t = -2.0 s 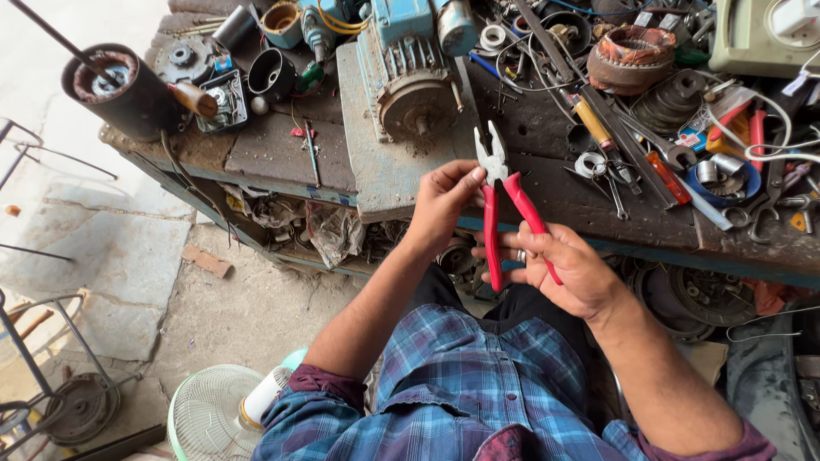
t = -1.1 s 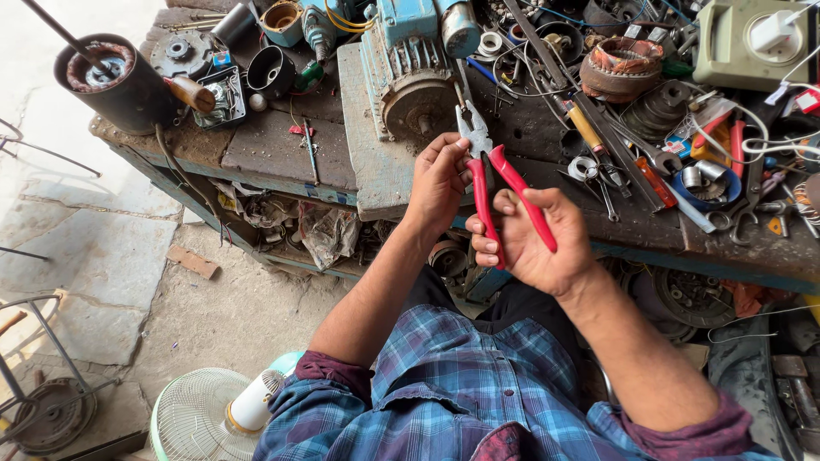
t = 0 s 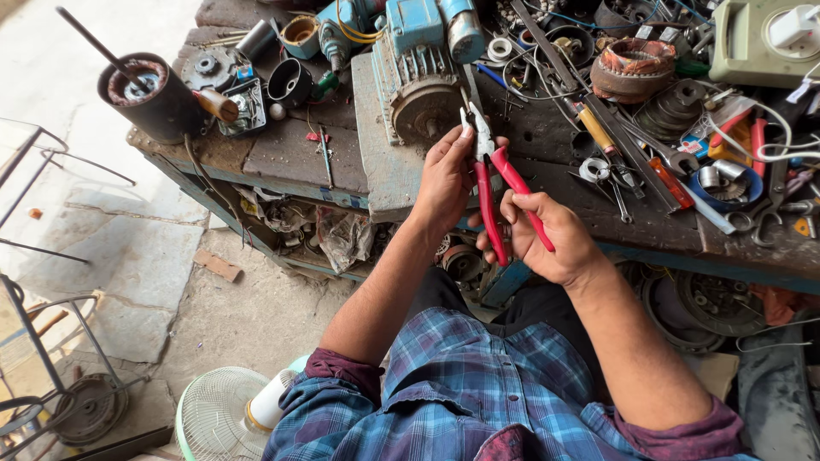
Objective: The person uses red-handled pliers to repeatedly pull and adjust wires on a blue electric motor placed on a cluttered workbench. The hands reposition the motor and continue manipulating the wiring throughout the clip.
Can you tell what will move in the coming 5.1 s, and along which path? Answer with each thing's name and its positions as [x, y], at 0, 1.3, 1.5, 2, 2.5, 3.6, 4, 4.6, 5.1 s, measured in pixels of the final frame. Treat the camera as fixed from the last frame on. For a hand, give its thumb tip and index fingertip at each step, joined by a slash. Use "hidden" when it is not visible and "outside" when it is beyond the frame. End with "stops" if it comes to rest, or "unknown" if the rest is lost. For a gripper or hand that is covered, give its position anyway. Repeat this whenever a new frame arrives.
red-handled pliers: [492, 169] [482, 222] [468, 229] [472, 208] [470, 217] [531, 305] [514, 245] [485, 212] [488, 203]
left hand: [464, 130]/[485, 125] [466, 194]/[484, 174] [456, 203]/[476, 200] [463, 176]/[481, 174] [456, 126]/[468, 128] [445, 127]/[461, 139] [485, 189]/[497, 187] [467, 153]/[477, 166] [464, 135]/[480, 141]
right hand: [521, 196]/[516, 220] [509, 246]/[509, 270] [491, 255]/[489, 282] [498, 233]/[496, 258] [484, 245]/[480, 264] [535, 328]/[526, 315] [526, 295]/[490, 280] [506, 249]/[476, 246] [505, 237]/[469, 241]

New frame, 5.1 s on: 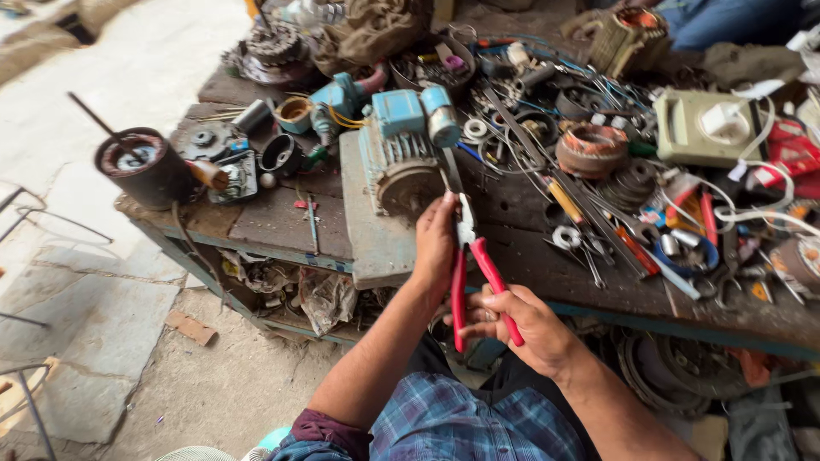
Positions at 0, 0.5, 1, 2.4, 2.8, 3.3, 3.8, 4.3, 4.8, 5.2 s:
red-handled pliers: [470, 259] [466, 252] [466, 245] [473, 243] [465, 240] [478, 239] [484, 279] [528, 307] [463, 310] [456, 278]
left hand: [447, 195]/[461, 202] [447, 186]/[457, 194] [447, 183]/[457, 193] [443, 179]/[464, 180] [440, 190]/[456, 192] [448, 191]/[467, 191] [440, 232]/[422, 204] [30, 182]/outside [442, 263]/[460, 277] [442, 238]/[457, 255]
right hand: [487, 293]/[453, 295] [485, 286]/[455, 293] [479, 277]/[483, 297] [474, 276]/[471, 278] [477, 269]/[468, 272] [486, 266]/[483, 267] [489, 306]/[471, 299] [532, 331]/[520, 337] [481, 340]/[466, 340] [484, 313]/[461, 318]

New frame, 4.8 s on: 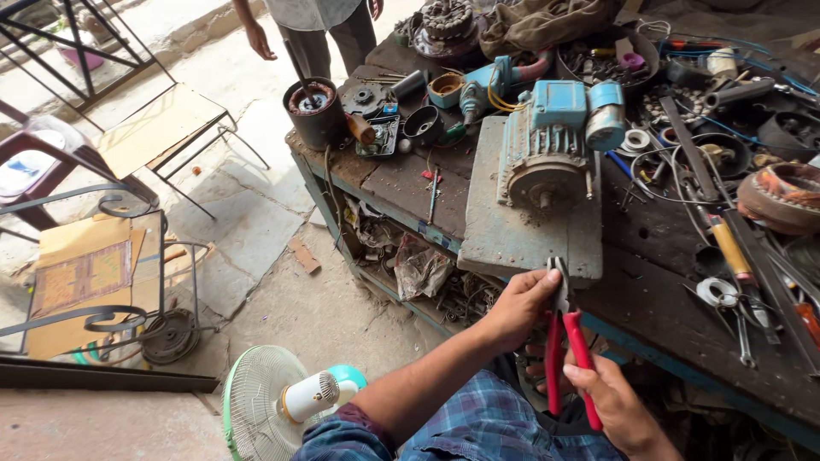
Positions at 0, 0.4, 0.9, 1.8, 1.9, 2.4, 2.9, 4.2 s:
red-handled pliers: [564, 325] [569, 289] [608, 271] [612, 255] [615, 246] [627, 246] [627, 252] [619, 259]
left hand: [558, 269]/[573, 290] [567, 244]/[578, 266] [611, 228]/[606, 252] [603, 216]/[615, 230] [605, 210]/[616, 224] [415, 143]/[430, 144] [266, 116]/[264, 116] [610, 201]/[631, 205]
right hand: [573, 363]/[554, 357] [589, 337]/[560, 332] [618, 319]/[588, 309] [637, 302]/[612, 291] [643, 291]/[620, 292] [615, 301]/[657, 291] [616, 306]/[658, 302] [650, 296]/[624, 308]

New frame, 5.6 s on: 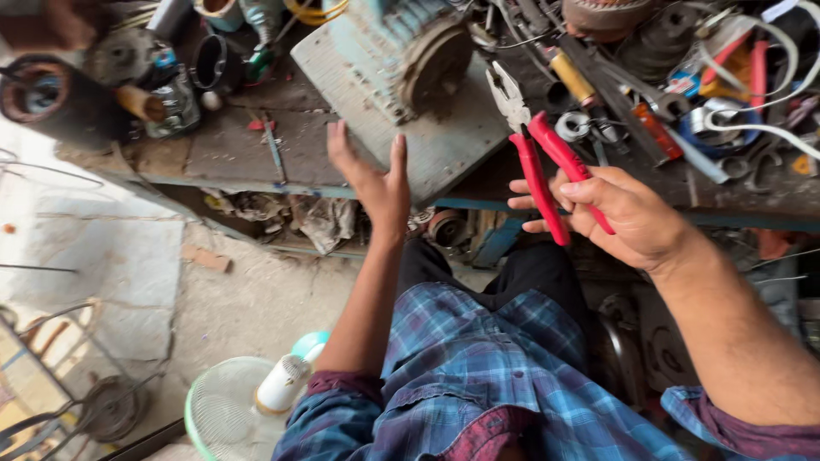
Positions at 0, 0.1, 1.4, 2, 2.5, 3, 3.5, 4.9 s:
red-handled pliers: [532, 140] [540, 138] [544, 97] [560, 99] [543, 110] [546, 84] [560, 125] [534, 108]
blue electric motor on base plate: [404, 51] [362, 54] stops
left hand: [403, 138]/[346, 119] [409, 150]/[355, 129] [496, 46]/[550, 43] [524, 48]/[554, 48] [503, 55]/[534, 53] [478, 87]/[530, 68] [493, 234]/[471, 215] [498, 87]/[510, 84]
right hand: [569, 185]/[538, 193] [579, 184]/[545, 189] [565, 169]/[590, 146] [606, 156]/[565, 151] [589, 140]/[558, 146] [584, 158]/[609, 108] [592, 177]/[565, 153] [567, 148]/[541, 148]

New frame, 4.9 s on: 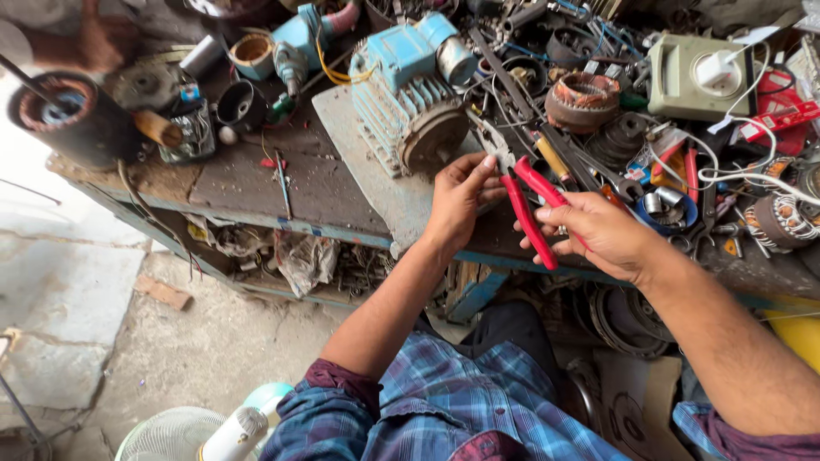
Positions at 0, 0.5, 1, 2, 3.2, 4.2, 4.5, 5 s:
red-handled pliers: [516, 178] [517, 170] [524, 158] [515, 181] [521, 186] [522, 179] [525, 182] [515, 181]
left hand: [488, 159]/[496, 159] [492, 156]/[495, 154] [483, 143]/[509, 136] [482, 145]/[490, 147] [500, 136]/[512, 144] [477, 129]/[514, 117] [481, 131]/[503, 122] [479, 129]/[493, 126]
right hand: [543, 210]/[521, 209] [550, 206]/[529, 198] [545, 216]/[567, 193] [547, 208]/[524, 217] [544, 214]/[522, 209] [544, 218]/[520, 207] [559, 205]/[552, 231] [548, 207]/[520, 224]

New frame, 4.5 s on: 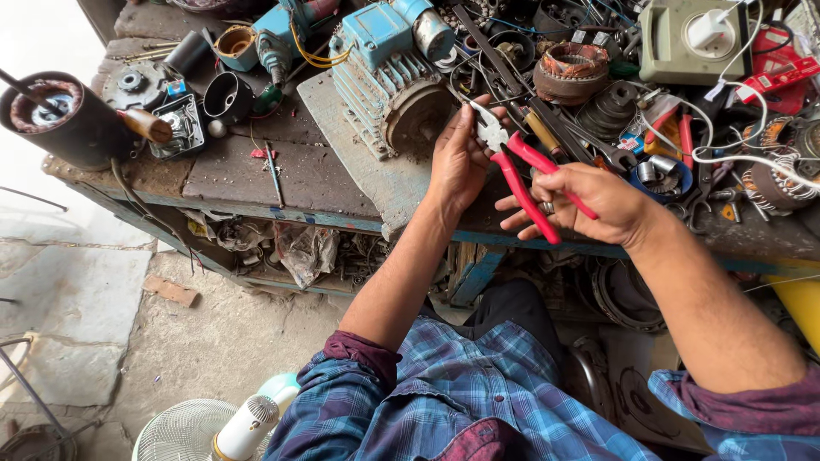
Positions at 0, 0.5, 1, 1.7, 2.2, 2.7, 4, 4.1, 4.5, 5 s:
left hand: [464, 107]/[487, 97] [462, 106]/[477, 102] [462, 102]/[480, 99] [475, 103]/[507, 105] [508, 107]/[523, 126] [505, 111]/[520, 134] [486, 104]/[510, 120] [496, 94]/[507, 116] [487, 90]/[503, 116] [479, 102]/[501, 111]
right hand: [540, 175]/[535, 202] [532, 179]/[506, 198] [536, 176]/[510, 187] [519, 206]/[546, 185] [581, 157]/[565, 164] [554, 174]/[524, 199] [528, 201]/[567, 178] [528, 203]/[564, 176] [569, 146]/[541, 170] [544, 154]/[522, 164]

